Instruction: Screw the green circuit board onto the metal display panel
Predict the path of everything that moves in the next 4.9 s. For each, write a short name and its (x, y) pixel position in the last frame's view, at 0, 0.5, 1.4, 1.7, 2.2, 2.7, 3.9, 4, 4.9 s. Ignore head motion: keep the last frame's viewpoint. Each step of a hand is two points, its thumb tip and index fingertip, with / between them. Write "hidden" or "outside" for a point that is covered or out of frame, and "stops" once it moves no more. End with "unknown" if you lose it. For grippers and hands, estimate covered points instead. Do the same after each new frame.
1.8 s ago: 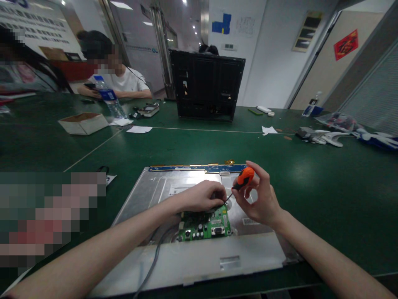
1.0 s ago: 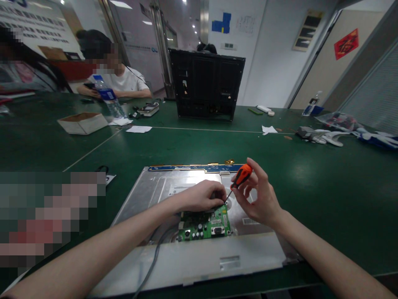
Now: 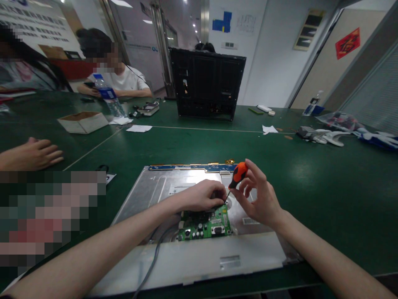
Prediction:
right hand: (235, 189)/(247, 160) (234, 189)/(250, 158) (235, 190)/(247, 158) (235, 189)/(245, 158) (233, 192)/(242, 167) (234, 191)/(247, 164) (234, 190)/(248, 158) (234, 189)/(246, 159) (236, 190)/(248, 157)

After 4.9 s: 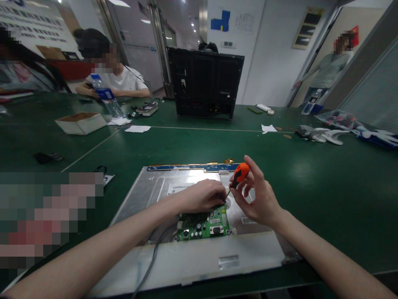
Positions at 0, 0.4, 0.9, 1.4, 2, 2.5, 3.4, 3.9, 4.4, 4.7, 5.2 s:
left hand: (222, 203)/(224, 204) (221, 203)/(223, 203) (221, 204)/(224, 204) (222, 204)/(223, 204) (223, 205)/(223, 204) (223, 205)/(223, 203) (222, 203)/(223, 203) (222, 204)/(223, 203) (221, 204)/(223, 203) (221, 204)/(222, 203) (218, 188)/(218, 188)
right hand: (234, 190)/(246, 156) (234, 190)/(246, 156) (233, 188)/(246, 154) (231, 190)/(246, 156) (231, 190)/(246, 155) (233, 190)/(246, 156) (232, 189)/(245, 156) (233, 190)/(246, 156) (232, 190)/(247, 156) (232, 190)/(247, 156) (234, 188)/(255, 155)

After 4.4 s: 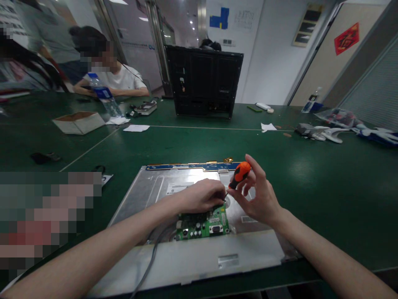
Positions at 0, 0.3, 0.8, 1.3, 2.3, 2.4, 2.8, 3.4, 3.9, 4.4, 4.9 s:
orange and black screwdriver: (239, 174) (239, 175) (244, 174) (242, 174) (244, 173) (244, 174) (243, 175) (243, 175) (264, 187) (262, 198) (259, 203)
left hand: (221, 203)/(222, 202) (221, 203)/(222, 202) (217, 187)/(217, 187) (188, 191)/(188, 189) (225, 232)/(225, 241) (225, 232)/(226, 240) (224, 240)/(230, 236) (224, 239)/(231, 233) (256, 298)/(240, 294) (241, 278)/(236, 289) (238, 276)/(232, 291)
right hand: (232, 189)/(246, 155) (232, 189)/(246, 155) (234, 187)/(254, 154) (234, 187)/(251, 154) (235, 187)/(252, 153) (235, 187)/(252, 154) (235, 187)/(251, 155) (235, 188)/(251, 156) (247, 197)/(279, 152) (248, 207)/(275, 178) (245, 211)/(270, 184)

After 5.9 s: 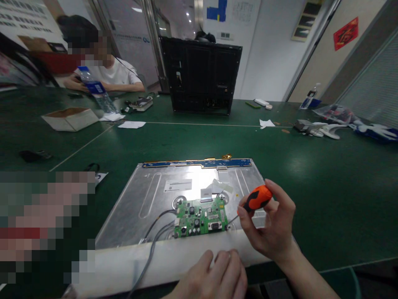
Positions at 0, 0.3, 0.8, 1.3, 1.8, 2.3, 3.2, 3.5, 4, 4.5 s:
left hand: (240, 273)/(239, 266) (237, 269)/(225, 238) (236, 274)/(224, 235) (235, 273)/(225, 234) (234, 275)/(223, 235) (238, 275)/(226, 234) (239, 276)/(228, 231) (238, 276)/(226, 232) stops
right hand: (242, 210)/(265, 184) (242, 210)/(267, 184) (243, 210)/(267, 183) (241, 211)/(265, 186) (243, 217)/(262, 188) (242, 216)/(260, 189) (242, 218)/(263, 191) (242, 216)/(263, 191) (242, 216)/(262, 191) (238, 214)/(263, 196)

